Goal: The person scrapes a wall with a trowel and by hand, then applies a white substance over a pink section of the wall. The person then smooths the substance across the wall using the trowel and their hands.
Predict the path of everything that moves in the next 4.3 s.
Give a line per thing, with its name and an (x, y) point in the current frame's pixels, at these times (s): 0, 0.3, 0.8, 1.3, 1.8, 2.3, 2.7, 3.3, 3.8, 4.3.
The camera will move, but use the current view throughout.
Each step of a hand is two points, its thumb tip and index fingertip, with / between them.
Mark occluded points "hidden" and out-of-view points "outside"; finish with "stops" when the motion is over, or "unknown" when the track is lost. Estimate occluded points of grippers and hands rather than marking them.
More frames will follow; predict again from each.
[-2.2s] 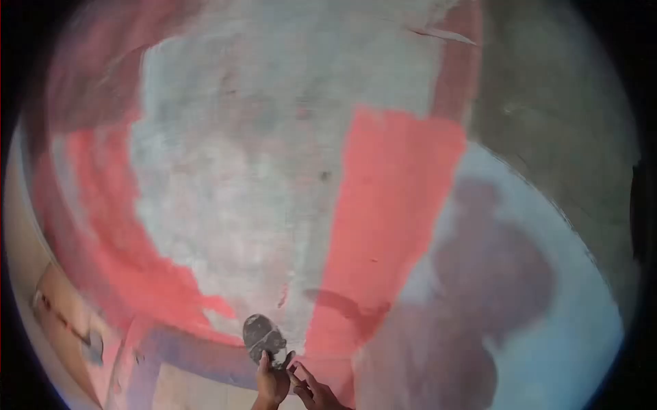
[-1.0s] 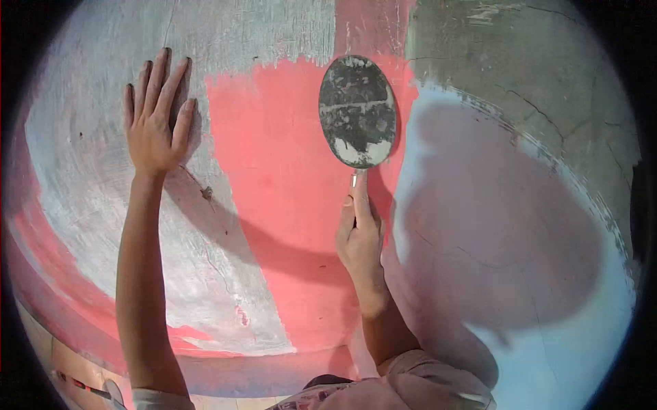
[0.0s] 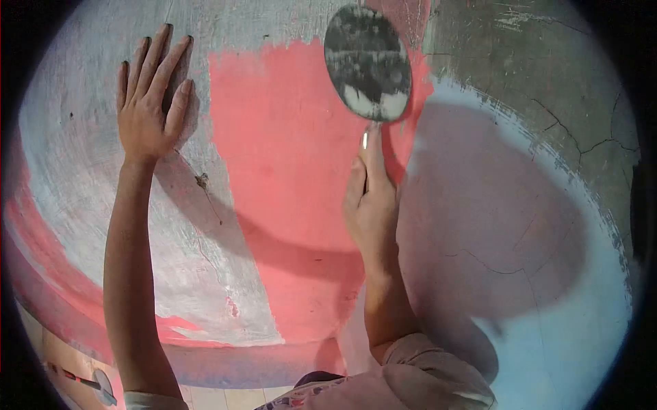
oval metal trowel: (369, 70) (371, 63) (373, 77) (362, 112) (365, 66) (370, 18) (374, 14) (360, 62) (366, 60) outside
left hand: (184, 82)/(187, 39) (184, 83)/(187, 41) (183, 85)/(185, 43) (183, 86)/(187, 46) (183, 88)/(186, 47) (183, 89)/(183, 47) (183, 87)/(185, 46) (181, 89)/(181, 47) stops
right hand: (357, 170)/(377, 131) (360, 168)/(377, 129) (367, 168)/(378, 135) (357, 189)/(369, 156) (359, 163)/(372, 128) (357, 112)/(373, 80) (361, 108)/(377, 74) (361, 142)/(371, 109) (365, 140)/(372, 110) (378, 71)/(387, 46)

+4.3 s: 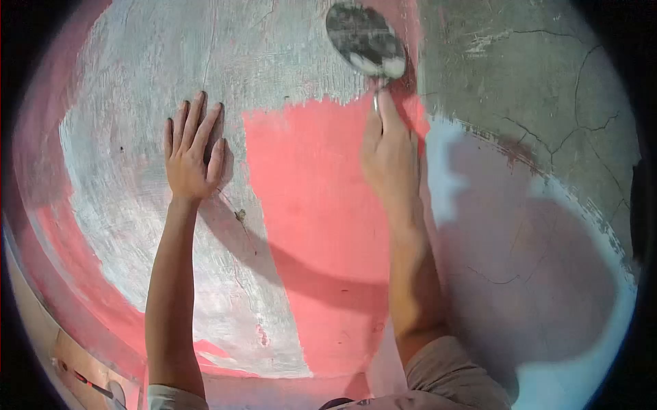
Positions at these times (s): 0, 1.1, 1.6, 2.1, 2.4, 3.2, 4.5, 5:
oval metal trowel: (368, 46) (368, 75) (363, 91) (340, 129) (368, 136) (381, 147) (385, 143) (383, 128)
left hand: (217, 140)/(216, 104) (214, 145)/(213, 111) (201, 166)/(195, 134) (271, 255)/(268, 226) (363, 205)/(364, 140) (396, 178)/(415, 137) (411, 174)/(417, 139) (406, 161)/(415, 125)
right hand: (373, 121)/(380, 97) (376, 141)/(383, 114) (370, 162)/(376, 133) (340, 205)/(352, 170) (360, 212)/(365, 182) (397, 218)/(391, 193) (403, 215)/(399, 188) (400, 202)/(391, 180)

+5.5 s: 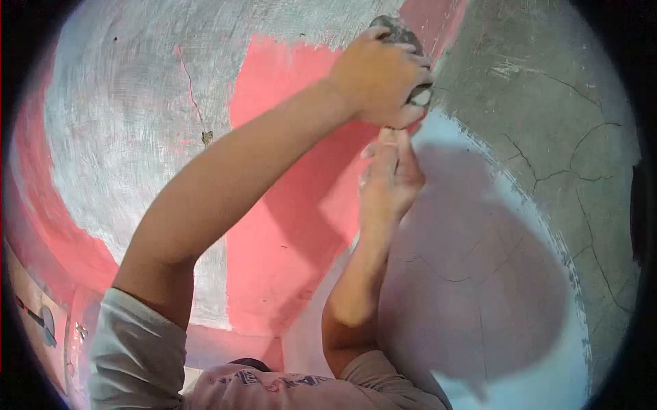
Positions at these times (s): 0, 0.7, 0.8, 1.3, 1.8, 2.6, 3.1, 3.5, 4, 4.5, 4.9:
oval metal trowel: (398, 70) (385, 90) (401, 65) (399, 71) (370, 117) (372, 106) (392, 68) (394, 68) (396, 66) (369, 108) (369, 110)
left hand: (408, 110)/(421, 85) (391, 125)/(411, 98) (407, 100)/(420, 78) (406, 105)/(422, 77) (331, 196)/(339, 184) (352, 173)/(362, 189) (369, 143)/(373, 170) (369, 146)/(379, 166) (370, 150)/(375, 174) (351, 174)/(355, 199) (356, 175)/(364, 198)
right hand: (385, 141)/(384, 122) (377, 154)/(362, 151) (391, 131)/(375, 129) (384, 136)/(374, 122) (352, 186)/(355, 172) (335, 110)/(379, 82) (344, 71)/(401, 52) (355, 70)/(398, 54) (354, 76)/(393, 60) (329, 98)/(378, 74) (340, 99)/(379, 77)

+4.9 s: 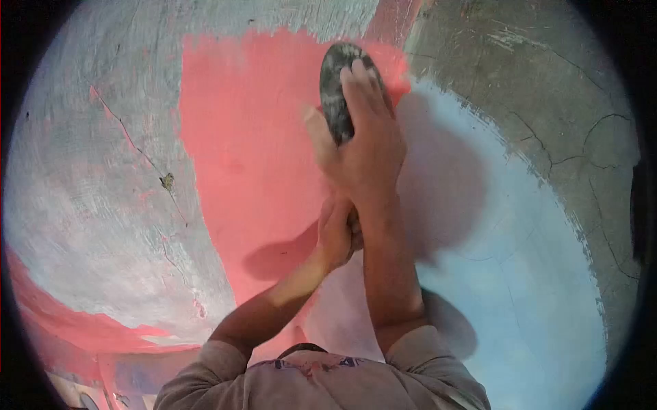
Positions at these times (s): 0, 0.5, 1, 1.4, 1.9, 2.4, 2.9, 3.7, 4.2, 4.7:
oval metal trowel: (349, 99) (365, 71) (385, 30) (391, 30) (384, 33) (367, 71) (372, 82) (370, 89) (389, 44) (399, 25)
left hand: (348, 174)/(362, 196) (363, 164)/(375, 187) (376, 127)/(393, 157) (382, 126)/(401, 154) (378, 128)/(397, 157) (366, 154)/(382, 183) (373, 158)/(389, 188) (371, 170)/(394, 186) (377, 139)/(392, 168) (381, 119)/(396, 151)
right hand: (313, 95)/(355, 58) (341, 74)/(368, 47) (358, 39)/(382, 18) (361, 37)/(375, 18) (357, 43)/(381, 18) (347, 67)/(372, 40) (354, 77)/(374, 52) (350, 82)/(373, 57) (365, 51)/(387, 33) (380, 29)/(398, 19)

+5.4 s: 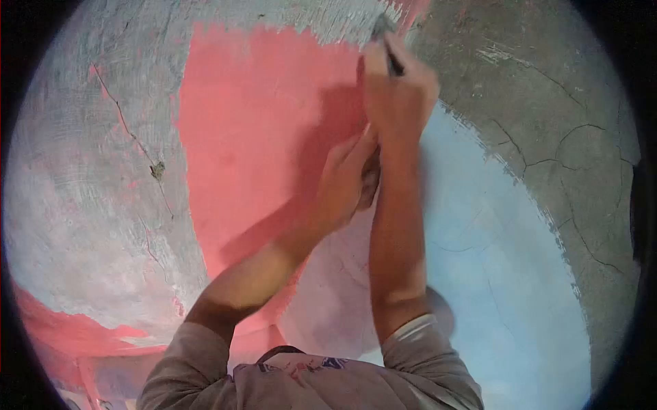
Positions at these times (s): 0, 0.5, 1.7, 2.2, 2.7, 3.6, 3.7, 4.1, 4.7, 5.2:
oval metal trowel: (389, 51) (400, 36) (386, 60) (373, 74) (386, 76) (398, 33) (399, 28) (392, 44) (322, 135) (168, 318)
left hand: (366, 134)/(377, 165) (366, 115)/(371, 147) (333, 130)/(331, 160) (319, 146)/(319, 172) (328, 138)/(324, 168) (338, 103)/(340, 133) (342, 95)/(344, 127) (340, 105)/(340, 138) (287, 198)/(292, 226) (217, 333)/(226, 351)
right hand: (369, 56)/(381, 50) (382, 36)/(390, 32) (368, 54)/(387, 38) (359, 68)/(380, 47) (368, 67)/(381, 47) (377, 30)/(387, 19) (376, 28)/(385, 19) (371, 36)/(380, 27) (331, 155)/(344, 120) (283, 271)/(280, 252)

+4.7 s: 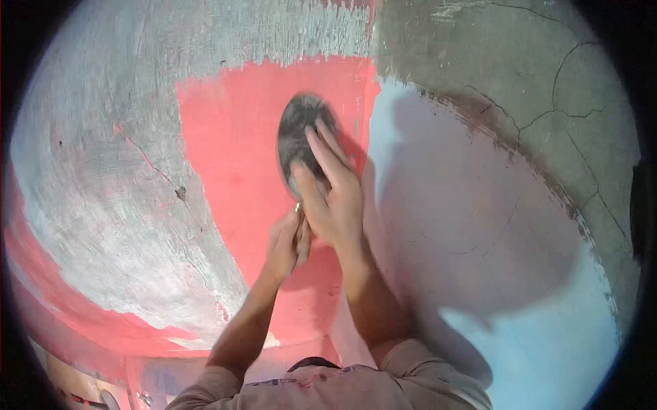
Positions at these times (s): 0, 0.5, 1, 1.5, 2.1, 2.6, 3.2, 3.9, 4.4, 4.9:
oval metal trowel: (307, 149) (198, 315) (198, 326) (209, 321) (231, 20) outside outside (256, 11) outside outside
left hand: (290, 210)/(299, 236) (240, 332)/(247, 349) (225, 348)/(239, 360) (219, 355)/(236, 363) (250, 114)/(265, 146) (280, 27)/(282, 64) (293, 4)/(306, 29) (286, 65)/(306, 105) (282, 48)/(308, 76) (285, 30)/(301, 60)
right hand: (306, 166)/(316, 131) (305, 279)/(304, 262) (293, 285)/(292, 269) (262, 304)/(282, 262) (198, 60)/(231, 5) outside outside (241, 2)/outside outside outside

